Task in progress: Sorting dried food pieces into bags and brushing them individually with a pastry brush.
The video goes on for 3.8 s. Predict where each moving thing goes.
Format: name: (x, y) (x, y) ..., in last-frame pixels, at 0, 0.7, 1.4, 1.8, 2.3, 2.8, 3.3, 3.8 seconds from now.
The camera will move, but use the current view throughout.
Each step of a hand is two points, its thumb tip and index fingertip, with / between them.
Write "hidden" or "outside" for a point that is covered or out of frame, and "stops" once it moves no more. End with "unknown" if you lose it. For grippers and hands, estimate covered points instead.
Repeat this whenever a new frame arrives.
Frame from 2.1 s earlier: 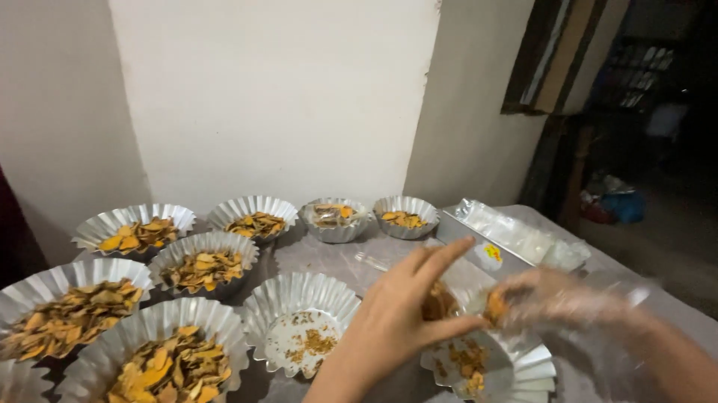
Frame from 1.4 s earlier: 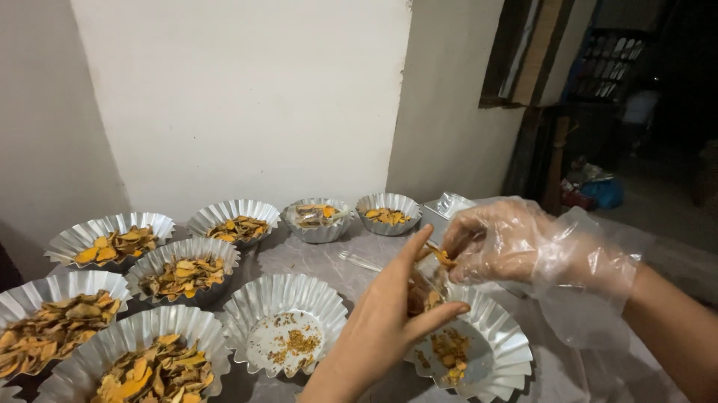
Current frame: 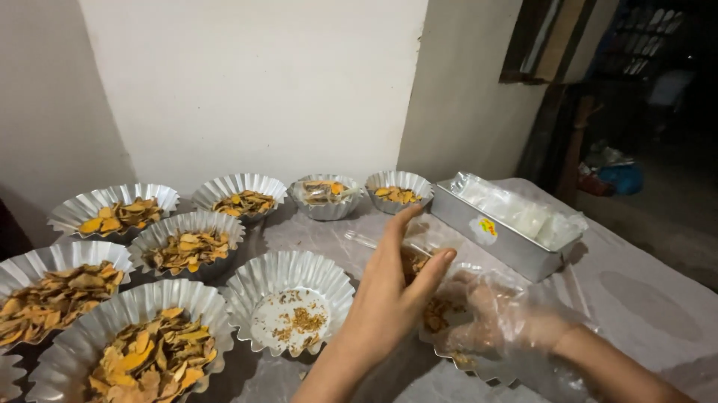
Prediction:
clear plastic bag of dried pieces: (415, 266) (413, 265) (429, 283) (417, 280) (416, 269) (407, 269) (411, 275) (427, 279)
handful of dried orange pieces: (438, 313) (445, 286) (457, 243) hidden hidden hidden hidden (474, 235)
left hand: (450, 254)/(423, 207) (445, 256)/(425, 207) (466, 272)/(441, 213) (442, 252)/(415, 205) (448, 257)/(420, 211) (435, 257)/(414, 211) (435, 255)/(419, 207) (465, 281)/(431, 207)
right hand: (443, 341)/(426, 296) (441, 311)/(439, 314) (454, 259)/(434, 234) (490, 298)/(480, 298) (455, 343)/(463, 321) (413, 329)/(404, 316) (434, 289)/(431, 286) (475, 243)/(471, 233)

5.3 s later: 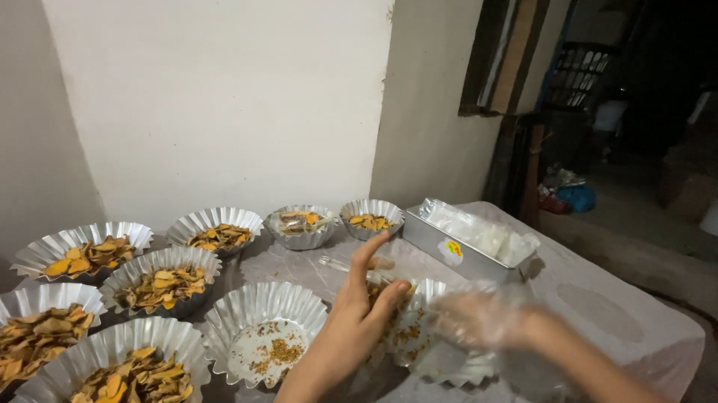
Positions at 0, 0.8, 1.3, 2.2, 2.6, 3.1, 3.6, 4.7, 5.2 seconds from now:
clear plastic bag of dried pieces: (384, 297) (389, 296) (392, 295) (388, 293) (383, 292) (367, 300) (378, 311) (374, 304) (387, 313)
left hand: (399, 281)/(390, 234) (404, 285)/(406, 245) (408, 287)/(408, 246) (409, 292)/(400, 247) (402, 284)/(380, 234) (330, 252)/(355, 237) (375, 260)/(379, 238) (373, 264)/(387, 248) (381, 267)/(396, 251)
right hand: (457, 329)/(429, 308) (428, 393)/(403, 356) (444, 394)/(430, 388) (413, 258)/(396, 258) (516, 174)/(440, 186) (394, 303)/(367, 262) (380, 292)/(380, 262) (411, 250)/(396, 240) (404, 261)/(402, 262)

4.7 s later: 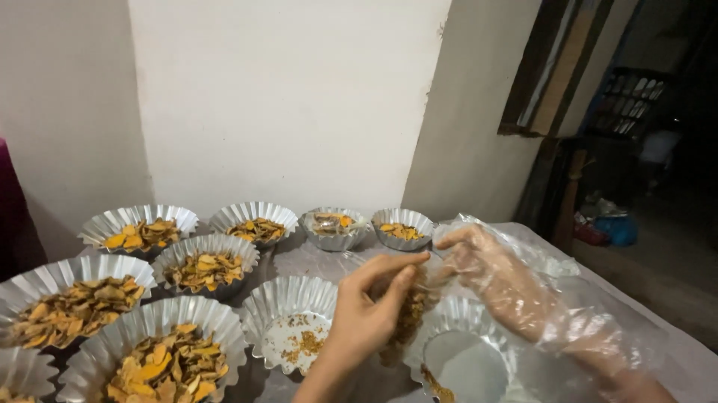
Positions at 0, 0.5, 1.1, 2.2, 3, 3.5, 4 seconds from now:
clear plastic bag of dried pieces: (411, 311) (423, 321) (419, 321) (429, 329) (423, 335) (427, 328) (424, 323)
left hand: (413, 272)/(427, 258) (422, 275)/(436, 262) (415, 270)/(433, 255) (432, 282)/(430, 272) (427, 284)/(428, 284) (424, 277)/(421, 284) (416, 273)/(420, 272)
right hand: (454, 262)/(435, 251) (447, 272)/(440, 273) (444, 258)/(432, 273) (438, 276)/(436, 259) (454, 295)/(437, 288) (463, 288)/(445, 295) (452, 288)/(450, 283)

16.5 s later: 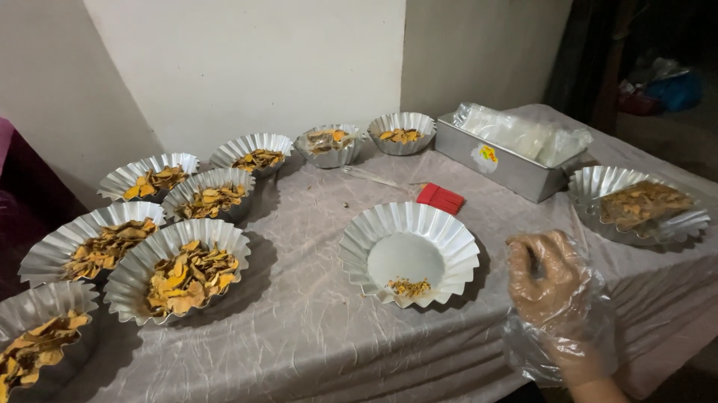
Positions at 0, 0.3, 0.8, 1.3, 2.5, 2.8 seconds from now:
fluted metal tin with a few scraps: (408, 253) (408, 253) (408, 253) (408, 253) (416, 260) (402, 272)
fluted metal tin full of dried slices: (179, 270) (179, 270) (179, 270) (200, 283) (323, 196) (323, 195)
left hand: (253, 339)/(260, 309) (223, 311)/(214, 284) (269, 312)/(248, 265) (271, 332)/(253, 300) (312, 228)/(330, 220) (320, 205)/(336, 187)
right hand: (532, 245)/(515, 248) (530, 243)/(514, 246) (528, 245)/(512, 251) (527, 245)/(514, 251) (451, 228)/(437, 193) (414, 209)/(411, 202)

